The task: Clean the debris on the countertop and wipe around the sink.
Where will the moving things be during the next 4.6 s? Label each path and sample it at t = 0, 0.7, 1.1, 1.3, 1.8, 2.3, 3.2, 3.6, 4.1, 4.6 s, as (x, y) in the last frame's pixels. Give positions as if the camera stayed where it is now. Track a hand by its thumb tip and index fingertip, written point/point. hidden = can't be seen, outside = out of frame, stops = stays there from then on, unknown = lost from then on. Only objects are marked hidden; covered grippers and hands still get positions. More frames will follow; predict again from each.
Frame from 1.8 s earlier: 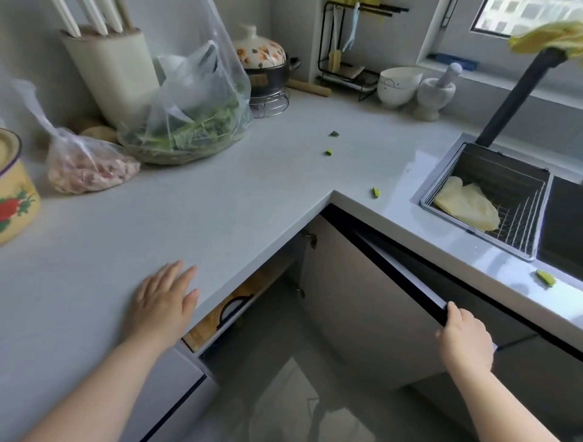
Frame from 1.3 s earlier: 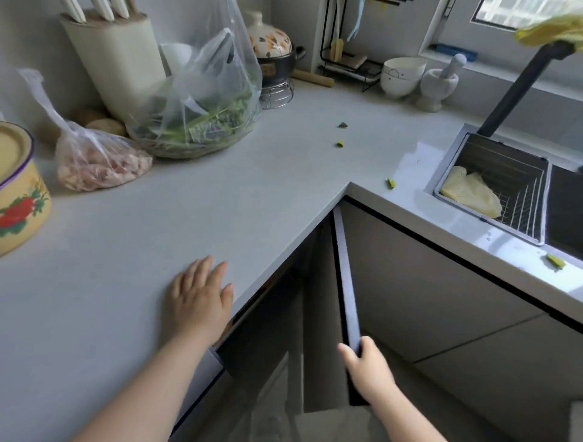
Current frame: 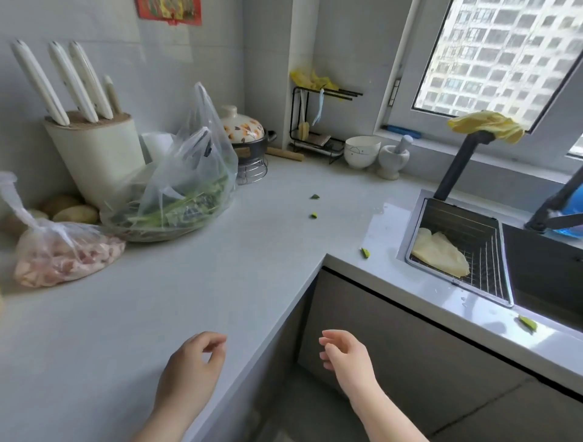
long green vegetable scrap: (364, 252) (354, 253) (315, 228) (304, 212) (290, 197) (284, 199) hidden hidden hidden hidden
left hand: (224, 341)/(235, 344) (301, 218)/(317, 211) (302, 211)/(319, 203) (300, 188)/(311, 191) (288, 182)/(288, 186) (285, 182)/(286, 188) unknown
right hand: (331, 347)/(319, 334) (363, 243)/(356, 244) (330, 206)/(321, 211) (329, 195)/(324, 193) (316, 200)/(312, 202) (319, 191)/(315, 194) (378, 201)/(374, 202) (509, 285)/(506, 279) (524, 336)/(532, 336) outside

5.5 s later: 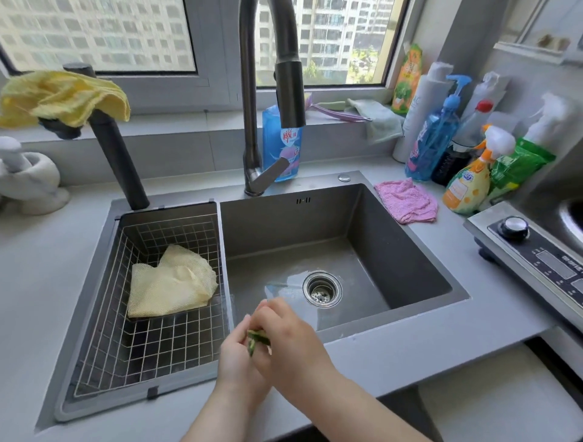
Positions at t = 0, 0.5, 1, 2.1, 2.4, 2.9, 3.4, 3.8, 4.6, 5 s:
long green vegetable scrap: hidden (272, 315) hidden outside outside hidden hidden hidden hidden hidden
triangular green vegetable scrap: (256, 338) (272, 306) hidden outside outside hidden hidden hidden hidden hidden
white trash bin lid: (496, 401) (496, 401) (496, 401) (528, 391) (522, 386) (526, 396) (489, 406) (509, 401) stops
left hand: (261, 318)/(266, 309) (280, 283)/(286, 288) unknown
right hand: (254, 328)/(249, 317) (309, 318)/(306, 300) (522, 423)/outside (576, 412)/outside (569, 405)/(578, 421) (582, 426)/outside outside outside (400, 228)/(412, 211) (382, 200)/(398, 186)

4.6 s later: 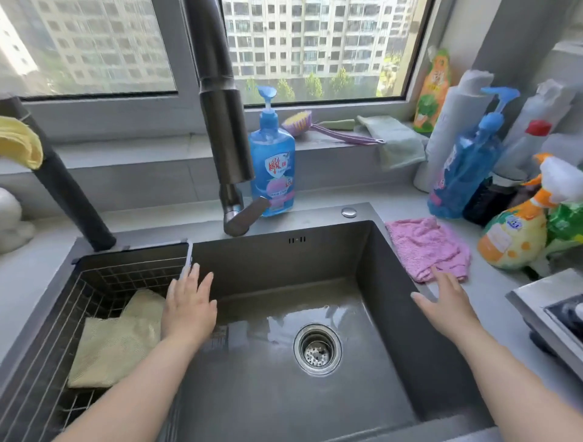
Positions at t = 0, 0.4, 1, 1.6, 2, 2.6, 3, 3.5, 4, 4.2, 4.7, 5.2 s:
pink cloth: (428, 248) (425, 244) (371, 211) (348, 206) (336, 205) (287, 214) (394, 207) (436, 276) (501, 415) outside outside outside
blue dish soap pump bottle: (272, 167) (272, 167) (272, 167) (266, 165) (271, 168) (276, 151) (283, 168) stops
left hand: (215, 286)/(207, 257) (211, 282)/(198, 257) (273, 218)/(272, 214) (277, 154)/(252, 119) (283, 155)/(256, 127) (288, 130)/(259, 108) (294, 148)/(267, 128) (304, 166)/(278, 132) (327, 378)/(332, 373) outside outside outside
right hand: (412, 292)/(430, 267) (392, 246)/(414, 227) (351, 208)/(355, 196) (327, 206)/(333, 192) (312, 206)/(319, 192) (277, 220)/(271, 207) (388, 210)/(388, 198) (429, 282)/(415, 263) (492, 436)/(469, 378) outside outside outside

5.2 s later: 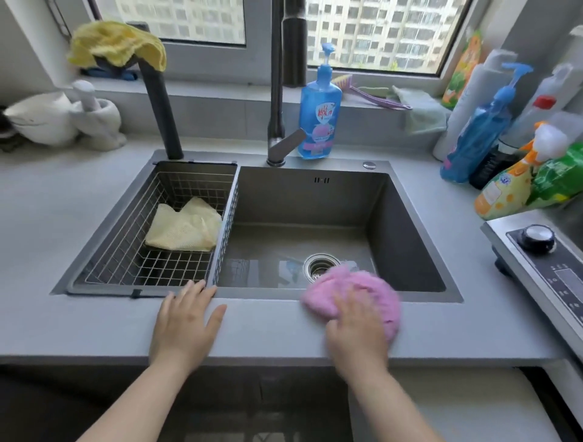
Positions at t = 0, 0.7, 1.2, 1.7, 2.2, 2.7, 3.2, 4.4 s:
pink cloth: (353, 297) (240, 299) (107, 326) outside outside outside (36, 239) (214, 121)
left hand: (221, 300)/(213, 277) (36, 312)/(41, 295) outside outside outside outside outside (138, 167)/(135, 158)
right hand: (329, 324)/(327, 304) (217, 329)/(244, 281) (51, 371)/(85, 332) outside outside outside (7, 266)/(30, 251) (207, 132)/(207, 124)

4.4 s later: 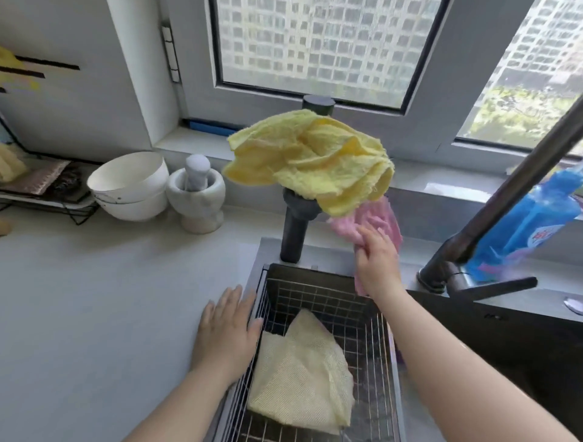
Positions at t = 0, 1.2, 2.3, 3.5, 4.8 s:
pink cloth: (369, 228) (331, 242) (529, 371) (511, 289) outside
left hand: (264, 301)/(252, 271) (260, 315)/(255, 276) (449, 329)/(451, 305) outside/(556, 149) outside
right hand: (359, 244)/(353, 226) (314, 256)/(308, 262) (561, 386)/(530, 345) (487, 292)/(477, 267) outside

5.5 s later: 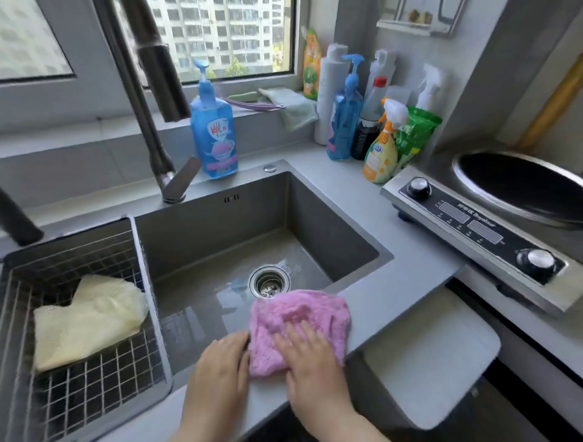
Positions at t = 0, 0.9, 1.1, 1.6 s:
pink cloth: (299, 328) (367, 215) (348, 188) (338, 177)
left hand: (249, 347)/(254, 333) (273, 284)/(270, 295) (251, 282)/(253, 280) (221, 278)/(220, 273)
right hand: (289, 375)/(276, 338) (355, 226)/(351, 203) (335, 198)/(333, 181) (325, 190)/(325, 170)

